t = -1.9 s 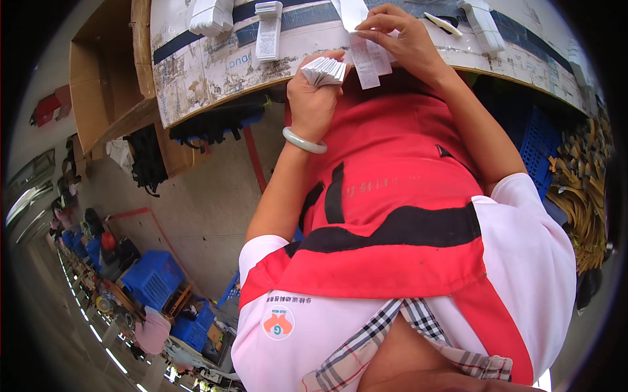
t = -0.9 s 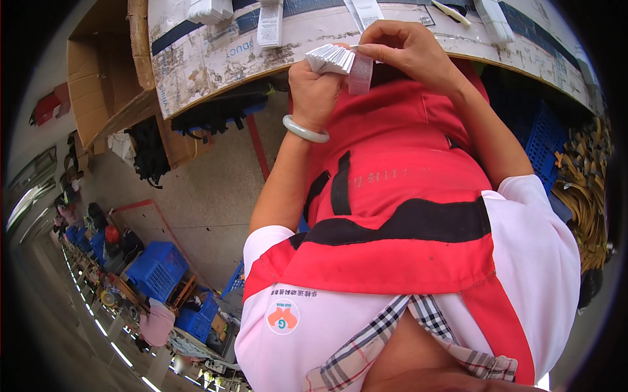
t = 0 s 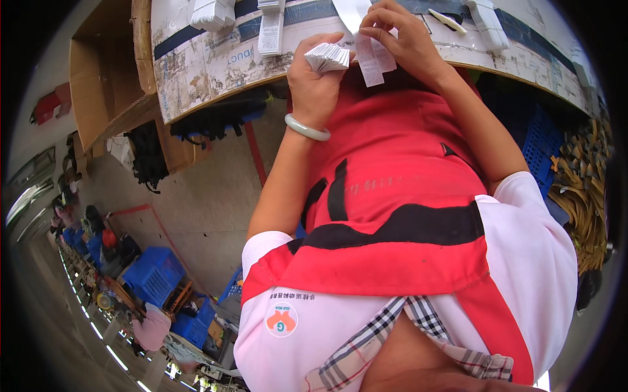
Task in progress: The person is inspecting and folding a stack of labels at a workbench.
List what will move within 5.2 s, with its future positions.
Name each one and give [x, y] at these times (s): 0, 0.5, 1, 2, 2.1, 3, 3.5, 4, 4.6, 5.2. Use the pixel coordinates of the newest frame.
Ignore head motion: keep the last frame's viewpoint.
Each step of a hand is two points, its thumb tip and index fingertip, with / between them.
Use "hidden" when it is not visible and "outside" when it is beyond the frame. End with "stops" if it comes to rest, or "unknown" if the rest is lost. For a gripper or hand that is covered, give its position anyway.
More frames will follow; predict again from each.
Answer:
bundle of folded white labels: [328, 59] [327, 67] [330, 71] [329, 62] [331, 62] [326, 65] [331, 79] [336, 77] [340, 47] [323, 87]
white printed label: [363, 41] [356, 72] [361, 85] hidden hidden hidden hidden hidden hidden hidden
white printed label: hidden [366, 22] [366, 22] [371, 35] [372, 35] [357, 78] [355, 101] hidden hidden hidden
white printed label: hidden hidden hidden hidden hidden [367, 22] [367, 22] [373, 36] [361, 69] [338, 65]
left hand: [348, 53]/[342, 40] [338, 69]/[346, 53] [343, 71]/[346, 59] [355, 60]/[354, 57] [356, 60]/[355, 57] [339, 70]/[344, 54] [345, 61]/[362, 73] [355, 67]/[362, 67] [354, 48]/[354, 27] [338, 86]/[337, 88]
right hand: [368, 31]/[370, 29] [367, 56]/[361, 54] [365, 60]/[364, 59] [370, 17]/[374, 13] [370, 16]/[374, 13] [363, 58]/[359, 55] [358, 72]/[357, 73] [369, 13]/[371, 10] [368, 32]/[372, 27] [344, 59]/[339, 41]

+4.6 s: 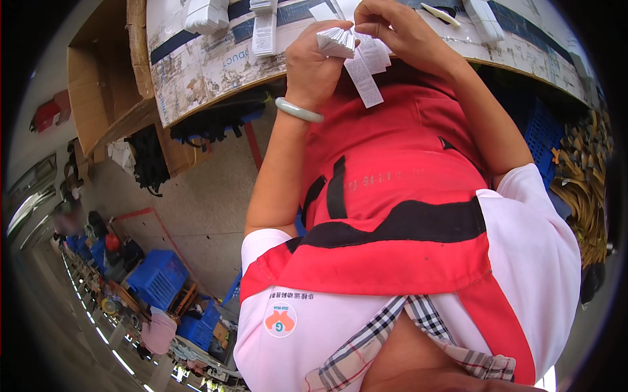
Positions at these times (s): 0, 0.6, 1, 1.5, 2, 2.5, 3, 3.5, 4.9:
bundle of folded white labels: [336, 44] [321, 84] [309, 86] [307, 80] [309, 79] [312, 85] [332, 91] [320, 63] [326, 70]
white printed label: [357, 65] [334, 62] [323, 63] [335, 76] [337, 84] [352, 113] [342, 113] hidden hidden
white printed label: hidden hidden [359, 31] [359, 31] [359, 31] [359, 31] [359, 31] [360, 38] [353, 102]
left hand: [350, 44]/[349, 23] [335, 84]/[335, 85] [319, 81]/[320, 67] [323, 79]/[322, 66] [323, 83]/[326, 68] [331, 74]/[337, 74] [343, 75]/[356, 77] [348, 59]/[342, 48] [347, 60]/[356, 63]
right hand: [363, 28]/[367, 23] [340, 56]/[334, 38] [340, 70]/[337, 62] [346, 65]/[341, 63] [345, 66]/[342, 64] [346, 83]/[352, 86] [357, 33]/[356, 28] [367, 21]/[370, 17] [359, 68]/[360, 71]

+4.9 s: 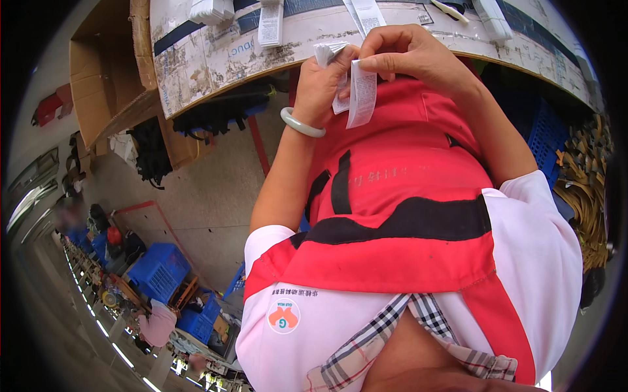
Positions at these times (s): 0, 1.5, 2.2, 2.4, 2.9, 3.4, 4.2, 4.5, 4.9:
bundle of folded white labels: [332, 63] [333, 45] [344, 69] [342, 66] [338, 39] [332, 43] [336, 66] [342, 74] [344, 71]
white printed label: [368, 15] [360, 49] [357, 82] [356, 83] hidden hidden hidden hidden hidden
white printed label: hidden [367, 6] [367, 6] [367, 6] [372, 36] [363, 49] [356, 80] [356, 92] hidden
left hand: [354, 53]/[362, 57] [343, 52]/[350, 37] [356, 48]/[373, 55] [355, 48]/[368, 52] [350, 46]/[352, 17] [342, 53]/[349, 36] [348, 41]/[368, 52] [356, 52]/[365, 63] [361, 68]/[366, 69]
right hand: [366, 61]/[367, 64] [369, 35]/[362, 28] [364, 44]/[361, 45] [373, 10]/[375, 6] [377, 16]/[380, 11] [373, 34]/[373, 28] [364, 55]/[366, 58] [365, 53]/[352, 39] [361, 73]/[347, 44]

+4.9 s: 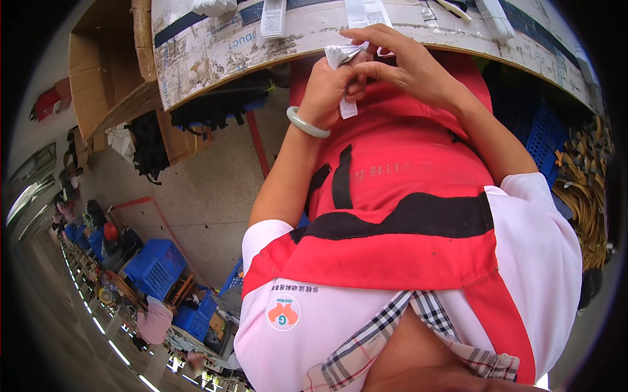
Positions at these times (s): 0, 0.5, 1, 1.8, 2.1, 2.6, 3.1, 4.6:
bundle of folded white labels: [344, 65] [332, 70] [347, 71] [329, 63] [335, 68] [333, 66] [339, 67] [352, 75]
white printed label: [356, 14] [357, 32] [365, 39] [360, 60] [367, 70] [368, 65] [376, 78] hidden
left hand: [362, 62]/[366, 63] [358, 64]/[357, 73] [370, 72]/[366, 67] [346, 69]/[350, 54] [348, 71]/[353, 58] [348, 71]/[352, 56] [358, 69]/[361, 64] [369, 71]/[376, 79]
right hand: [362, 66]/[347, 38] [369, 24]/[367, 20] [370, 33]/[359, 18] [367, 56]/[364, 50] [369, 59]/[367, 55] [373, 57]/[368, 53] [379, 70]/[379, 70] [445, 4]/outside

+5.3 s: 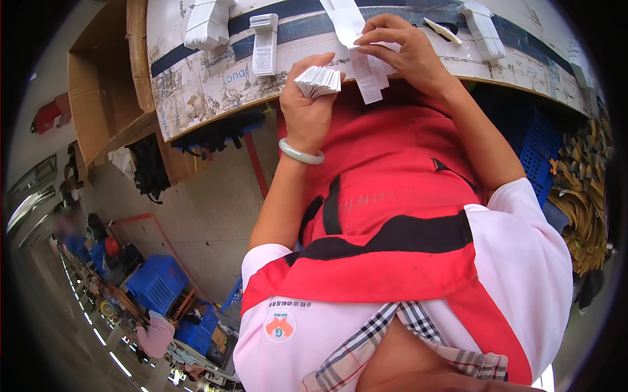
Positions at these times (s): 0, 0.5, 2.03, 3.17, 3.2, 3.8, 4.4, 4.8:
bundle of folded white labels: [319, 82] [327, 81] [337, 100] [321, 76] [320, 78] [319, 85] [322, 93] [330, 98]
white printed label: [359, 55] [361, 83] [347, 121] hidden hidden hidden hidden hidden
white printed label: hidden [355, 27] [355, 27] [349, 73] [348, 75] [348, 96] [364, 117] [346, 121]
left hand: [341, 73]/[339, 62] [341, 90]/[343, 72] [348, 85]/[362, 87] [338, 78]/[340, 62] [337, 78]/[339, 63] [339, 85]/[336, 73] [342, 83]/[349, 85] [345, 82]/[357, 83]
right hand: [368, 49]/[362, 42] [364, 69]/[358, 61] [355, 67]/[351, 66] [362, 62]/[357, 57] [361, 64]/[357, 59] [360, 75]/[355, 71] [364, 89]/[364, 90] [358, 36]/[357, 31]

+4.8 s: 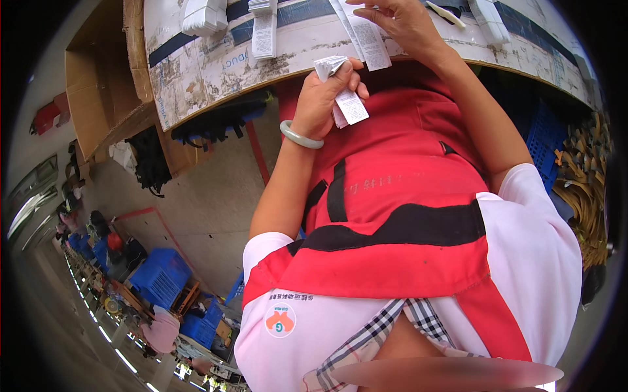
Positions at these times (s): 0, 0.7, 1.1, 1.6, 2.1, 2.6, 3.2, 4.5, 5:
bundle of folded white labels: [334, 80] [321, 60] [322, 62] [328, 76] [337, 75] [330, 56] [324, 60] [341, 88] [338, 82]
white printed label: [366, 35] [349, 62] [351, 64] [365, 104] hidden hidden hidden hidden hidden
white printed label: hidden hidden [359, 18] [359, 18] [369, 34] [356, 53] [355, 64] [351, 108] [350, 116]
left hand: [349, 63]/[361, 65] [337, 62]/[337, 47] [339, 63]/[340, 49] [346, 56]/[357, 64] [350, 61]/[360, 60] [345, 58]/[347, 44] [341, 63]/[343, 49] [354, 66]/[365, 74] [354, 70]/[361, 70]
right hand: [362, 18]/[360, 14] [363, 44]/[358, 36] [363, 52]/[360, 46] [363, 66]/[363, 69] [363, 12]/[364, 8] [363, 43]/[365, 37] [362, 49]/[357, 46] [357, 59]/[353, 59] [354, 85]/[338, 56]

